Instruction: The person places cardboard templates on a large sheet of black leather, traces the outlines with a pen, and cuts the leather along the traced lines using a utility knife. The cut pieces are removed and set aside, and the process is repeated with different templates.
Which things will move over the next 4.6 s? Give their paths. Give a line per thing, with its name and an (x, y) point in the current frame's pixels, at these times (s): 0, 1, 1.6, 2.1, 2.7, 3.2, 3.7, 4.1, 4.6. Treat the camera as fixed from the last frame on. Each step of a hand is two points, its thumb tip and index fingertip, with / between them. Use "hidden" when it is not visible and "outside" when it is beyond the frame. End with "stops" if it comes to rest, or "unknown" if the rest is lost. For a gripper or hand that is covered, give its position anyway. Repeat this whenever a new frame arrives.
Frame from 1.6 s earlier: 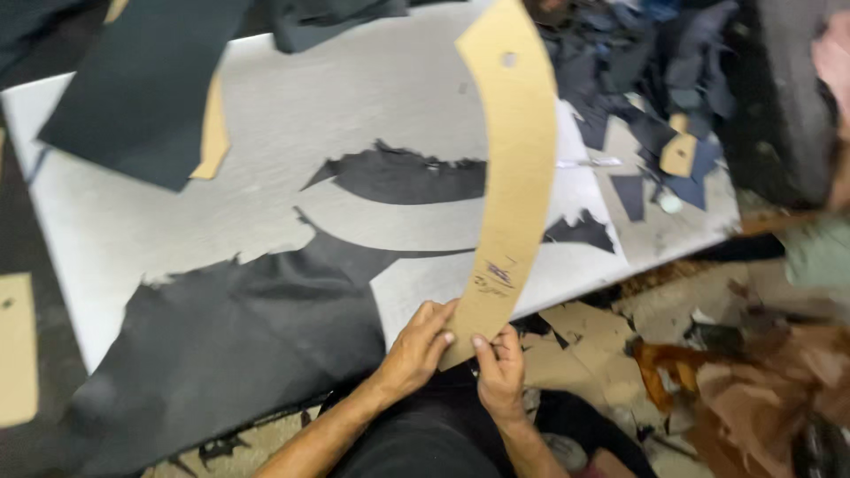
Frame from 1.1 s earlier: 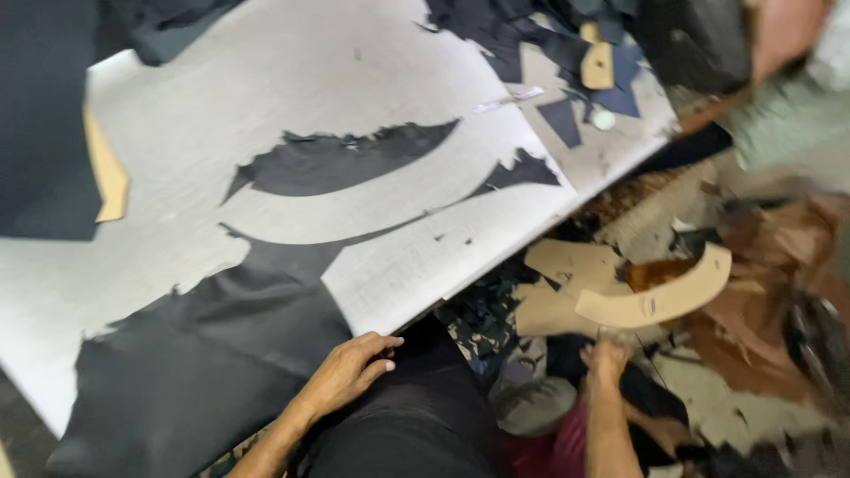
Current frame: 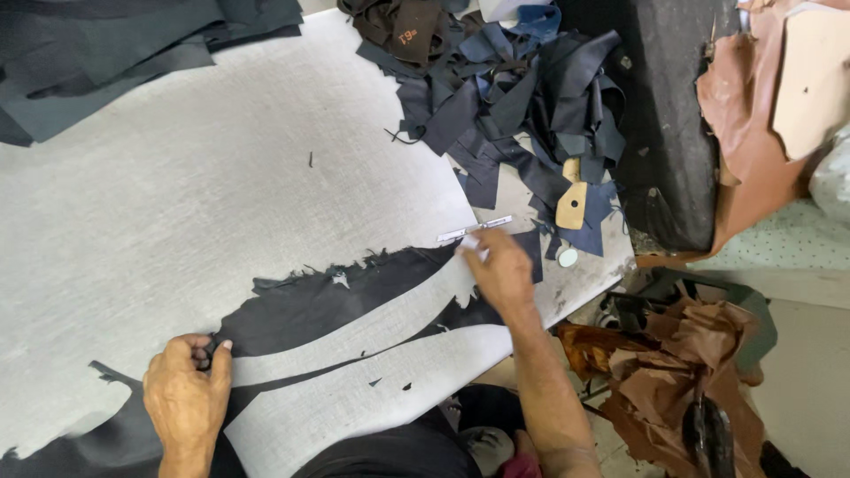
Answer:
short rectangular cardboard template with a hole: (572, 195) (340, 313) (322, 336) (318, 327) (306, 317) (317, 316) (326, 314) (317, 318) (317, 318)
silver utility knife: (474, 228) (474, 228) (474, 228) (451, 240) (388, 269) (401, 272) (413, 276) (388, 304) (255, 363)
large black leather sheet: (113, 445) outside outside outside stops
ragged black leather offcut strip: (339, 299) (376, 277) (388, 285) (359, 280) stops
left hand: (230, 346)/(210, 347) (240, 351)/(236, 339) (243, 366)/(237, 358) (363, 380)/(333, 327) (358, 376)/(320, 324) (354, 378)/(320, 330) (373, 362)/(341, 314) (359, 345)/(358, 294) (320, 310)/(346, 309)
right hand: (467, 255)/(478, 241) (398, 292)/(402, 281) (463, 258)/(478, 250) (463, 244)/(455, 228) (415, 280)/(399, 264) (304, 324)/(276, 309) (434, 295)/(423, 276) (395, 321)/(392, 294) (265, 366)/(262, 342)

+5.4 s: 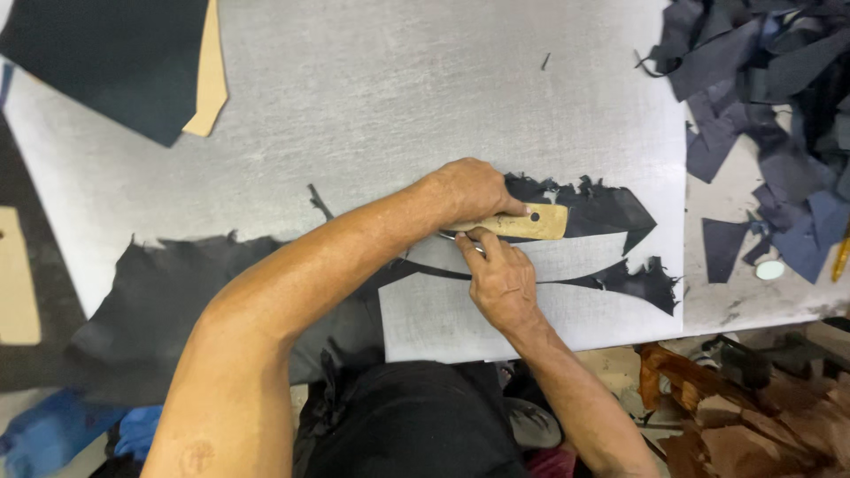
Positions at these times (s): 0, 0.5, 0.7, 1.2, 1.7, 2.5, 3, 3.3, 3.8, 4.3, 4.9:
short rectangular cardboard template with a hole: (507, 222) (507, 222) (526, 216) (479, 100) stops
silver utility knife: (461, 240) (579, 247) (625, 250) (585, 232) (716, 256) (457, 274) (450, 235) (418, 243) (370, 256) (442, 205) (555, 127)
large black leather sheet: (179, 319) (179, 319) (179, 319) (179, 319) (179, 319) (179, 319) (179, 319) (179, 319) (223, 374) (377, 425) (345, 283)
rectangular cut black leather piece: hidden hidden hidden (560, 219) (800, 163) stops
ragged black leather offcut strip: (571, 202) (571, 202) (571, 202) (615, 194) (616, 215) (398, 356) (329, 398) (293, 463) hidden hidden hidden
small tapered black leather scrap: hidden hidden hidden hidden (421, 214) (421, 214) (421, 214) (441, 215) hidden hidden hidden
left hand: (490, 216)/(524, 215) (487, 215)/(524, 216) (512, 214)/(553, 210) (540, 181)/(530, 169) (529, 252)/(530, 241) (405, 360)/(406, 346) (316, 413)/(329, 388) outside/(288, 450) (192, 299)/(170, 284) (370, 353)/(356, 350) (231, 190)/(191, 160)
right hand: (476, 257)/(459, 235) (554, 252)/(524, 227) (644, 272)/(624, 244) (581, 232)/(582, 226) (695, 275)/(710, 255) (460, 284)/(458, 259) (470, 228)/(440, 227) (479, 244)/(470, 236) (388, 249)/(412, 236) (667, 319)/(678, 310) (564, 125)/(574, 105)

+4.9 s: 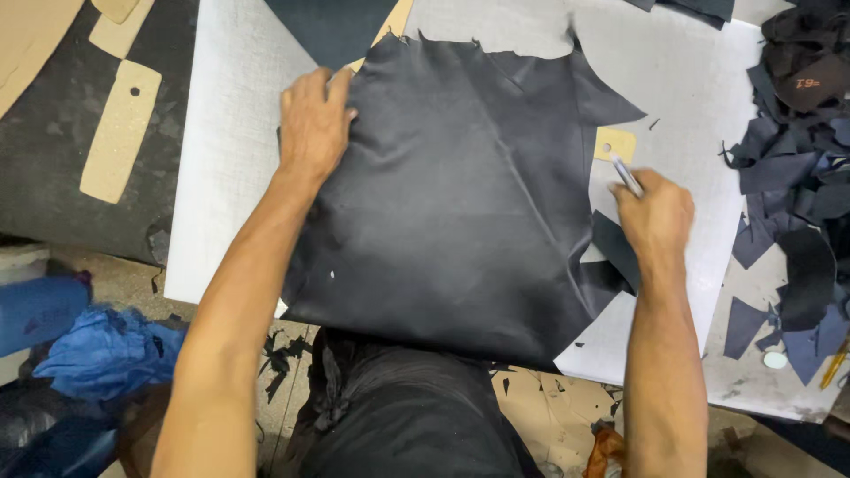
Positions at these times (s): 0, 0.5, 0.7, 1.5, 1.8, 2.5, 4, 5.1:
silver utility knife: (627, 177) (751, 261) stops
large black leather sheet: (445, 206) (420, 209) (413, 207) (423, 239) (412, 241) (424, 237) (429, 168) (406, 159)
left hand: (352, 117)/(344, 76) (270, 222)/(246, 218) (266, 214)/(250, 216) (265, 284)/(246, 289) (264, 284)/(247, 293) (314, 288)/(310, 277) (368, 53)/(367, 19) (257, 197)/(208, 171)
right hand: (622, 188)/(632, 179) (582, 297)/(626, 284) (618, 276)/(644, 270) (603, 392)/(601, 389) (481, 300)/(486, 265) (464, 154)/(469, 120) (673, 218)/(694, 203) (621, 312)/(637, 311)

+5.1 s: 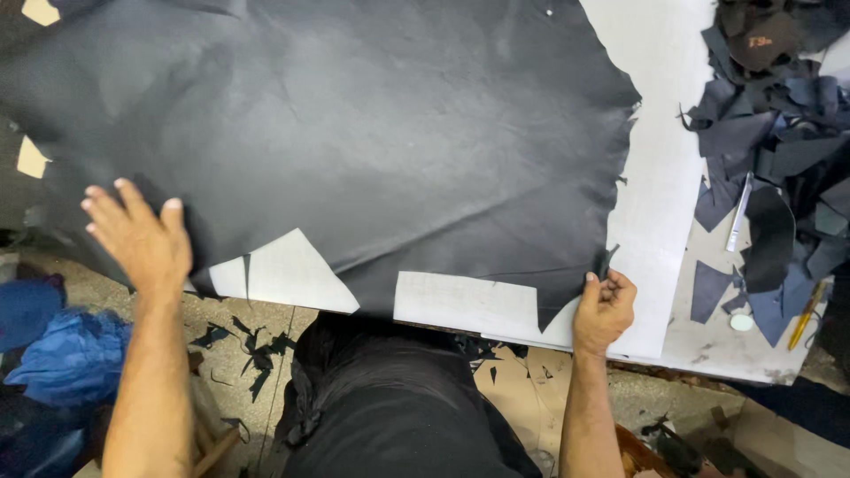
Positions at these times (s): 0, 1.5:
large black leather sheet: (339, 139) (345, 108)
left hand: (185, 201)/(127, 180) (302, 113)/(286, 77)
right hand: (593, 275)/(610, 272) (337, 144)/(359, 90)

